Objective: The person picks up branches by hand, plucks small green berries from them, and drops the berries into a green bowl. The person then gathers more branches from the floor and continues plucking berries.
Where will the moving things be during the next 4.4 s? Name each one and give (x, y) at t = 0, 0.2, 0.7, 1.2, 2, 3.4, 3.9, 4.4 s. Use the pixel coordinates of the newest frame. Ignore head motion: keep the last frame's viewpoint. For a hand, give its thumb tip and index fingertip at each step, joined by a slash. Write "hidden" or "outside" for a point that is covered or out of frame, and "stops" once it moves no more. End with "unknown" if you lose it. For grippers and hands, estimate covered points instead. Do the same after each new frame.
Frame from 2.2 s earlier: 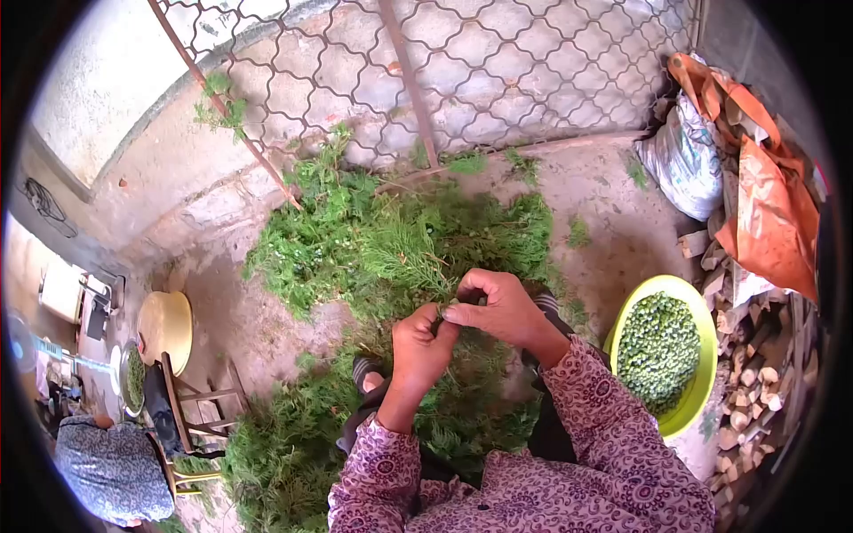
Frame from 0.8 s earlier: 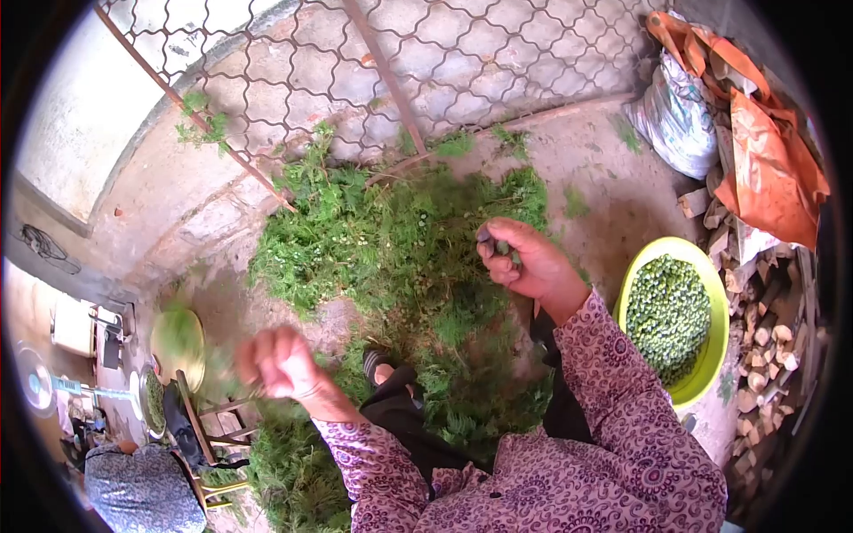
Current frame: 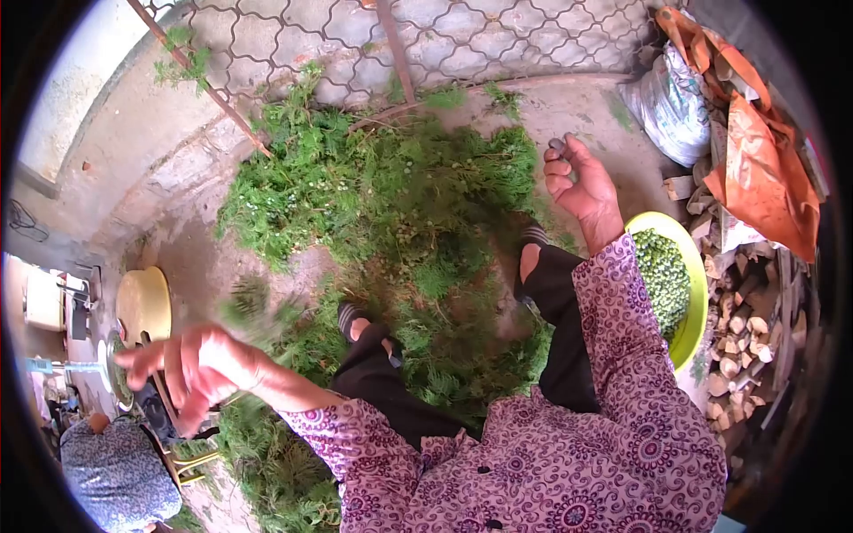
left hand: (193, 450)/(122, 366) (175, 420)/(126, 341) (150, 414)/(123, 349) (213, 323)/(241, 301) (401, 366)/(393, 336) (380, 375)/(381, 349) unknown
right hand: (571, 138)/(560, 145) (623, 170)/(617, 176) (645, 252)/(653, 252) (457, 265)/(461, 250) (452, 288)/(451, 281) (425, 271)/(426, 263) (406, 262)/(405, 267) (433, 289)/(436, 281)

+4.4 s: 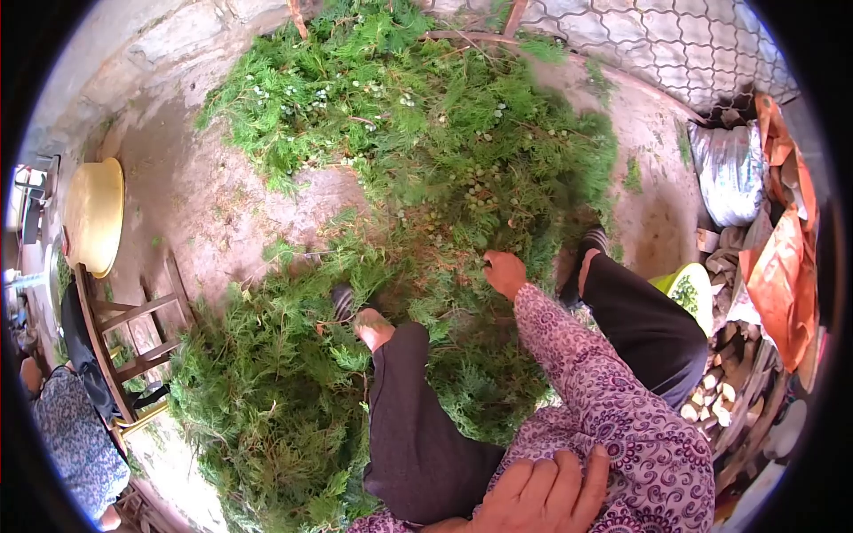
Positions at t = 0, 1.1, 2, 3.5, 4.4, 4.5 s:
left hand: (589, 485)/(603, 453) (571, 492)/(585, 459) (555, 487)/(569, 455) (549, 487)/(561, 453) stops
right hand: (487, 268)/(490, 257) (473, 268)/(476, 266) (457, 236)/(459, 226) (460, 243)/(461, 232) (452, 252)/(454, 249) (469, 247)/(464, 250)

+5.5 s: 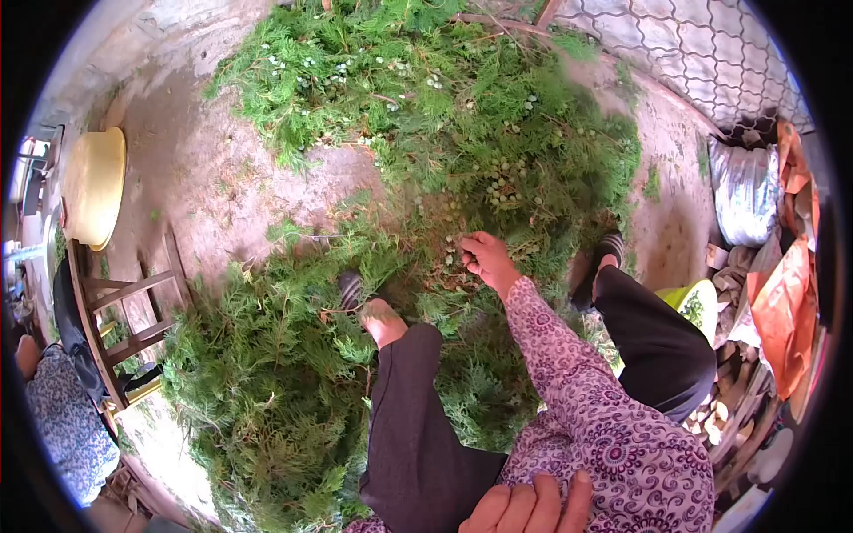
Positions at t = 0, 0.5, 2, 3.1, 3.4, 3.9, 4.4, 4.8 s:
left hand: (574, 502)/(584, 473) (563, 507)/(579, 471) (565, 515)/(581, 482) (546, 521)/(561, 490) (549, 524)/(563, 494) (543, 518)/(557, 487) (539, 520)/(555, 485) (537, 523)/(556, 484)
right hand: (463, 242)/(463, 242) (471, 254)/(468, 252) (507, 246)/(502, 233) (465, 335)/(457, 312) (472, 313)/(472, 296) (472, 293)/(476, 292) (468, 282)/(468, 276) (459, 279)/(459, 279)

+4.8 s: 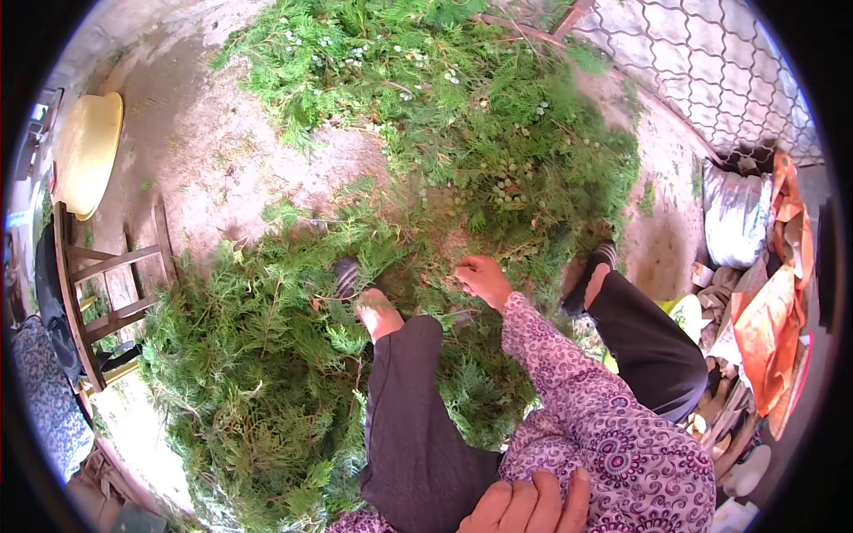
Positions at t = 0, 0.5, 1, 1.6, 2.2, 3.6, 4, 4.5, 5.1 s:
small cypress sprig with berries: hidden hidden hidden hidden hidden (454, 236) (480, 229) (448, 235) (526, 259)
left hand: (563, 513)/(583, 472) (557, 510)/(574, 474) (555, 506)/(573, 470) (550, 506)/(566, 468) (544, 510)/(561, 466) (548, 517)/(561, 466) (575, 505)/(591, 463) (544, 461)/(548, 430) (532, 427)/(522, 413)
right hand: (459, 275)/(458, 275) (462, 295)/(461, 291) (468, 283)/(466, 276) (449, 290)/(451, 284) (415, 235)/(416, 234) (467, 249)/(473, 238) (477, 248)/(480, 250) (456, 246)/(464, 244) (533, 262)/(533, 274)

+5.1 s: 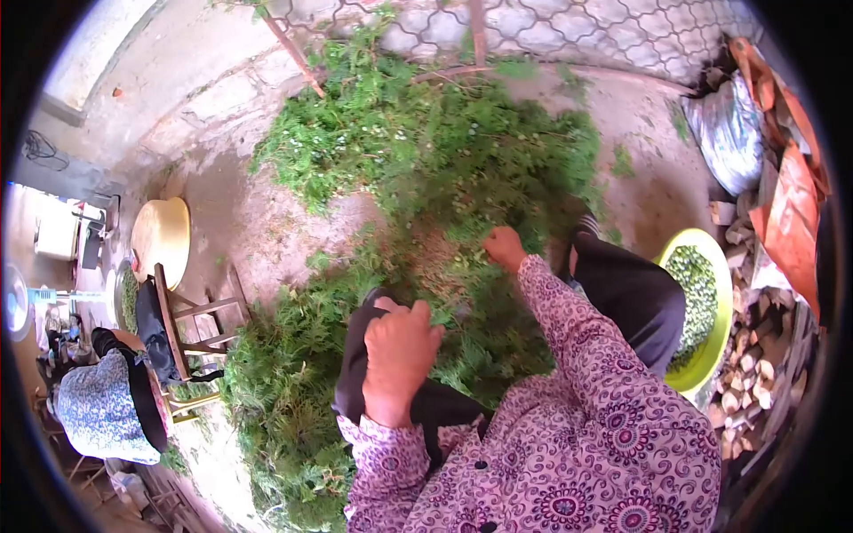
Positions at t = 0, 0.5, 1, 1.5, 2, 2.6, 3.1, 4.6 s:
handful of green berries: hidden hidden hidden hidden (558, 193) (541, 217) (548, 223) (556, 245)
small cypress sprig with berries: (476, 243) (462, 260) (457, 246) (530, 204) (475, 171) (510, 210) (515, 214) (517, 226)
left hand: (434, 332)/(418, 317) (425, 326)/(412, 309) (440, 306)/(426, 293) (550, 233)/(534, 226) (492, 163)/(490, 170) (516, 218)/(516, 200) (523, 222)/(521, 215) (518, 210)/(510, 206)
right hand: (484, 243)/(489, 253) (468, 264)/(476, 270) (461, 241)/(464, 246) (556, 218)/(544, 212) (557, 162)/(540, 174) (558, 162)/(522, 195) (554, 190)/(529, 202) (540, 220)/(532, 223)

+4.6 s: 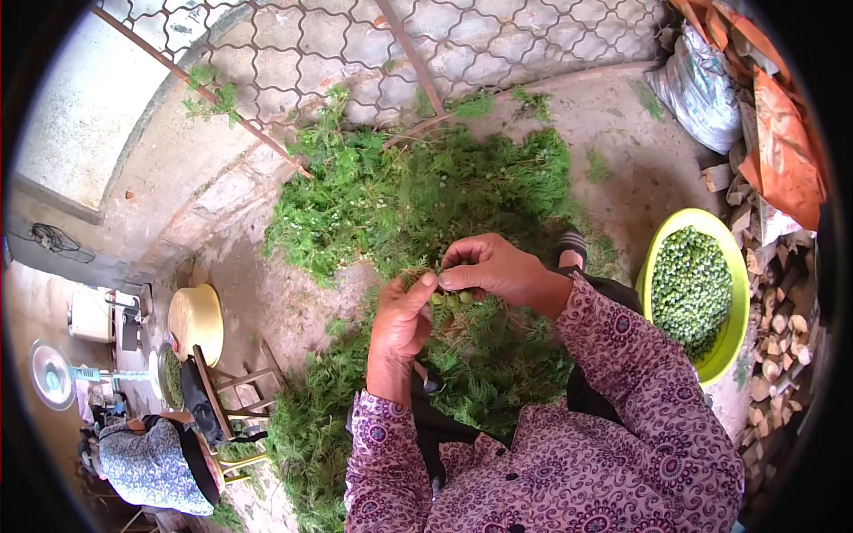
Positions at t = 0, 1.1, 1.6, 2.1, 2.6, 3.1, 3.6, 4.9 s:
left hand: (428, 274)/(431, 268) (415, 270)/(428, 261) (398, 265)/(405, 264) (406, 272)/(410, 268) (410, 268)/(415, 269) (421, 269)/(423, 274) (289, 392)/(292, 387) unknown
right hand: (444, 279)/(445, 281) (452, 261)/(445, 260) (449, 265)/(446, 269) (454, 276)/(450, 280) (437, 275)/(436, 292) (451, 290)/(450, 293) (712, 275)/(710, 270) (548, 343)/(557, 333)

